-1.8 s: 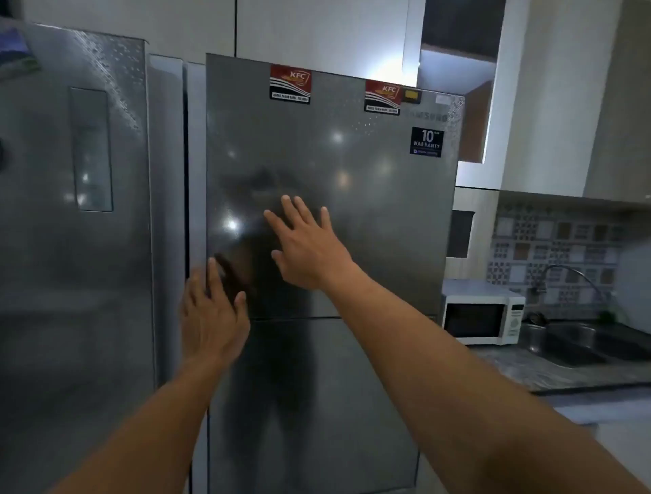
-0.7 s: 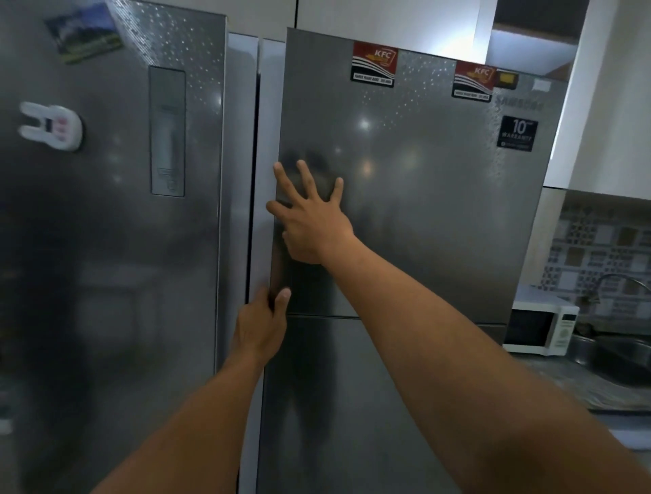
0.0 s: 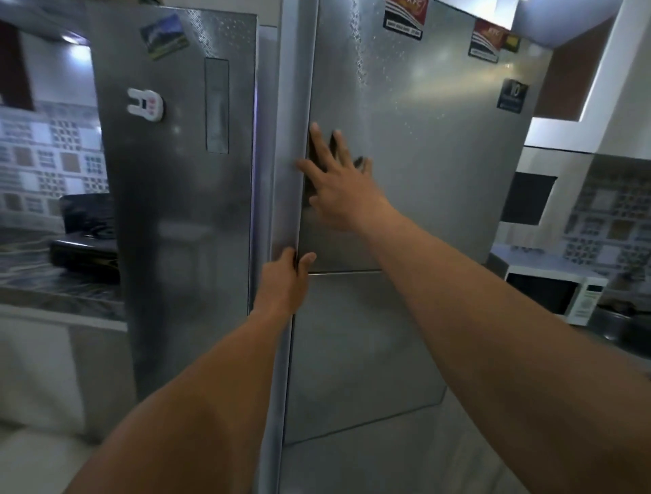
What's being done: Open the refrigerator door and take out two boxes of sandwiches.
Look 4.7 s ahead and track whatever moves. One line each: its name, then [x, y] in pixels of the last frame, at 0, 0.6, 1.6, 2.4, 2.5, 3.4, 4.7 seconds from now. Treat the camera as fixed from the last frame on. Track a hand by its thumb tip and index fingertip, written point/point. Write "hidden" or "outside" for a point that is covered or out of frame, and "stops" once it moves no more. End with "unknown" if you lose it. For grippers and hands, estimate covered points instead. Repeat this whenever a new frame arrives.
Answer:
steel refrigerator door with KFC stickers: [392, 265] [408, 309] [498, 370] [561, 343] [560, 342] [556, 321] [556, 321]
left hand: [311, 252]/[298, 271] [344, 316]/[331, 289] [471, 339]/[473, 284] outside outside outside/[638, 271] outside/[634, 270]
right hand: [317, 195]/[298, 159] [373, 221]/[397, 154] [609, 330]/outside outside outside outside outside

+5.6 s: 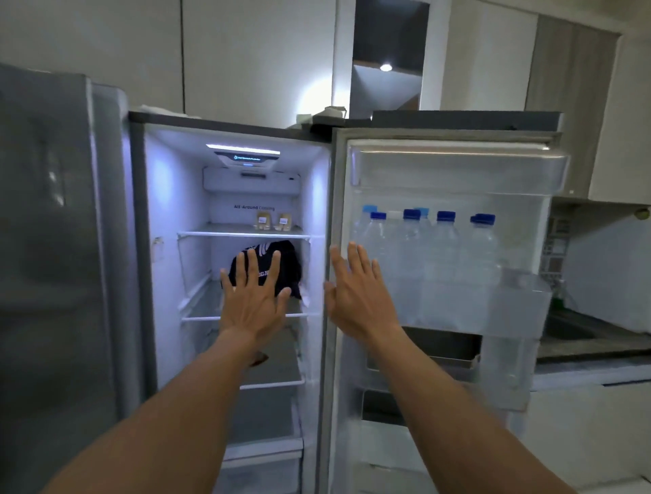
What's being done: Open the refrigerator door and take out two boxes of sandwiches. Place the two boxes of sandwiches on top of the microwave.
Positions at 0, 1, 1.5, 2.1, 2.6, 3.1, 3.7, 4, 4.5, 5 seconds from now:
clear plastic sandwich box: [230, 298] [230, 298] [230, 298] [232, 294] [232, 294] [230, 290] [221, 278] [215, 291] [246, 306] [317, 328]
clear plastic sandwich box: [258, 299] [258, 299] [258, 299] [260, 294] [258, 294] [258, 289] [259, 280] [260, 300] [309, 319] [403, 373]
left hand: [285, 284]/[273, 250] [225, 284]/[217, 266] [234, 291]/[231, 275] [240, 298]/[223, 282] [244, 304]/[231, 280] [241, 302]/[227, 278] [230, 293]/[217, 263] [224, 308]/[212, 272] [257, 330]/[246, 281] [326, 361]/[315, 292]
right hand: [328, 278]/[337, 242] [261, 284]/[271, 264] [257, 290]/[271, 278] [251, 301]/[273, 285] [251, 307]/[265, 281] [251, 302]/[266, 277] [253, 295]/[272, 266] [250, 318]/[275, 282] [291, 343]/[332, 295] [378, 411]/[441, 338]

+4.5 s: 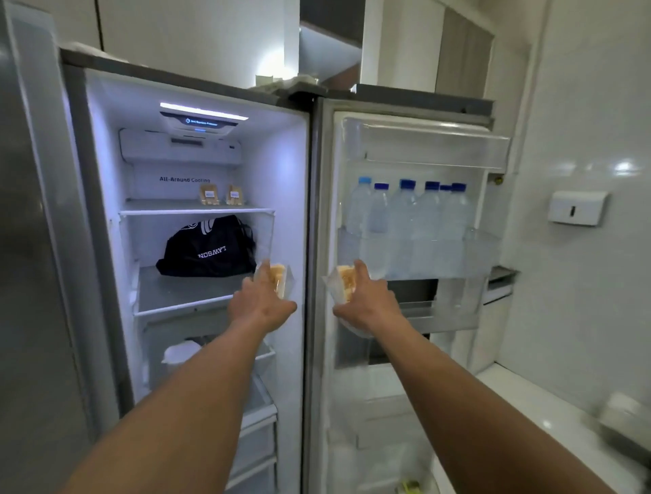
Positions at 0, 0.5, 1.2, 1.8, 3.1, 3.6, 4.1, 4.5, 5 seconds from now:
clear plastic sandwich box: [275, 282] [370, 290] [517, 301] [603, 271] [553, 243] [522, 235] [464, 226] [426, 224] [391, 222]
clear plastic sandwich box: [344, 284] [457, 308] [644, 345] outside [606, 254] [555, 238] [486, 228] [440, 225] [401, 224]
left hand: [292, 303]/[265, 258] [386, 314]/[356, 259] [542, 337]/[507, 273] [625, 296]/[589, 246] [562, 256]/[541, 231] [527, 246]/[507, 225] [465, 236]/[451, 218] [425, 233]/[413, 217] [391, 230]/[379, 216]
right hand: [332, 309]/[358, 260] [445, 340]/[480, 279] [613, 372]/outside outside [597, 263]/[622, 241] [554, 247]/[565, 228] [486, 236]/[493, 218] [442, 232]/[446, 216] [403, 229]/[405, 215]

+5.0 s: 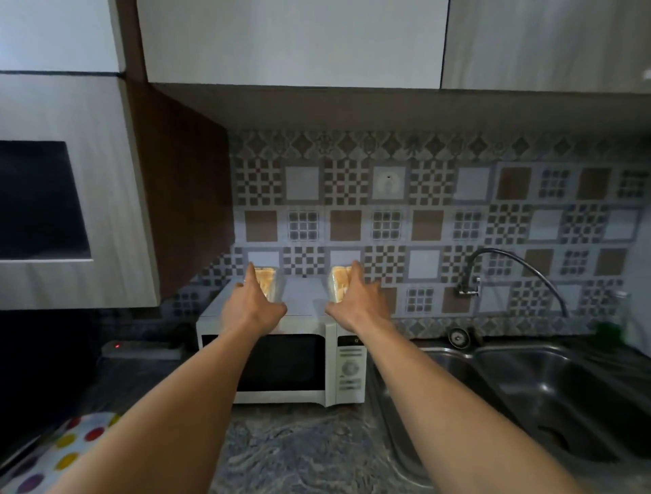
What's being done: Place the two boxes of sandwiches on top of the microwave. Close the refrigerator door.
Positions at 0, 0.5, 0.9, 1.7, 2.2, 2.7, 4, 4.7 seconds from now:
clear plastic sandwich box: [341, 283] [319, 281] [307, 285] [306, 282] [308, 291] [308, 291] hidden hidden
left hand: [283, 304]/[247, 260] [285, 296]/[259, 263] [284, 293]/[258, 268] [283, 292]/[260, 266] [274, 265]/[259, 245] [268, 254]/[256, 239] unknown
right hand: [327, 305]/[356, 260] [303, 295]/[331, 263] [295, 293]/[317, 268] [291, 290]/[316, 264] [301, 268]/[316, 248] [305, 249]/[314, 226] unknown

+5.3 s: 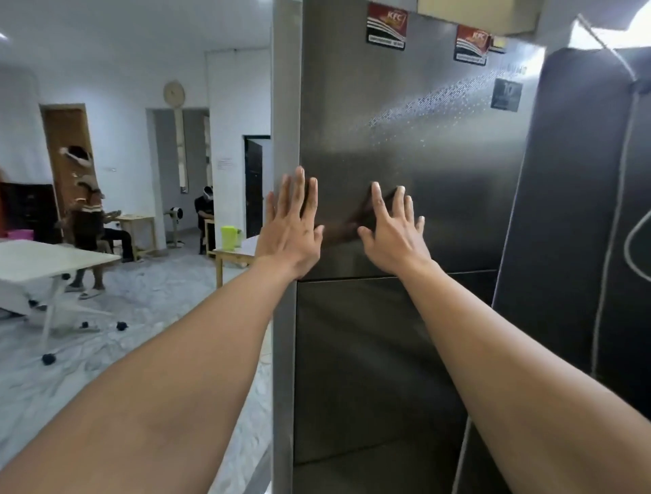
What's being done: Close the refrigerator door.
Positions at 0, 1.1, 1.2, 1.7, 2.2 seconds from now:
steel refrigerator door with KFC stickers: [397, 275] [384, 238] [383, 239] [358, 230] [361, 224]
left hand: [322, 221]/[310, 176] [339, 196]/[330, 171] [342, 196]/[332, 172] [356, 199]/[350, 175] [371, 198]/[367, 174]
right hand: [362, 225]/[379, 181] [359, 197]/[370, 169] [361, 197]/[371, 170] [368, 196]/[379, 167] [385, 199]/[392, 165]

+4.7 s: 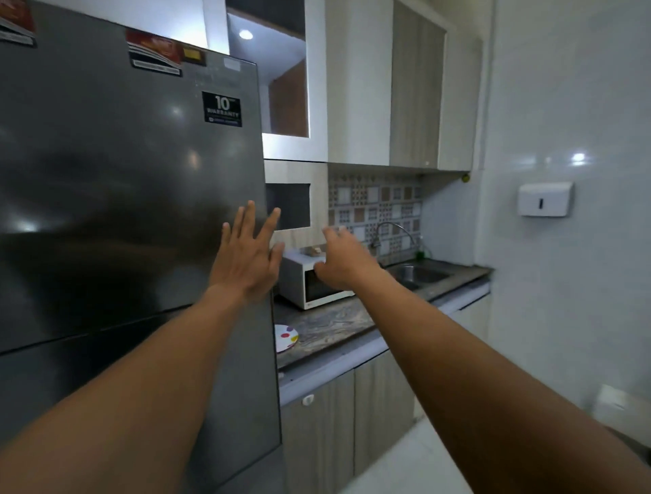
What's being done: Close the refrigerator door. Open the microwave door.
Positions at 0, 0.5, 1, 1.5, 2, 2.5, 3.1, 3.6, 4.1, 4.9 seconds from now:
left hand: [278, 239]/[273, 206] [391, 242]/[385, 218] [432, 233]/[424, 214] [423, 224]/[417, 210] [404, 228]/[397, 219] [373, 233]/[365, 225] [354, 267]/[348, 268] [351, 271]/[352, 273] stops
right hand: [318, 262]/[326, 224] [426, 255]/[429, 225] [458, 240]/[461, 215] [440, 233]/[443, 214] [418, 233]/[419, 219] [384, 237]/[381, 225] [359, 253]/[354, 246] [358, 254]/[352, 251] stops

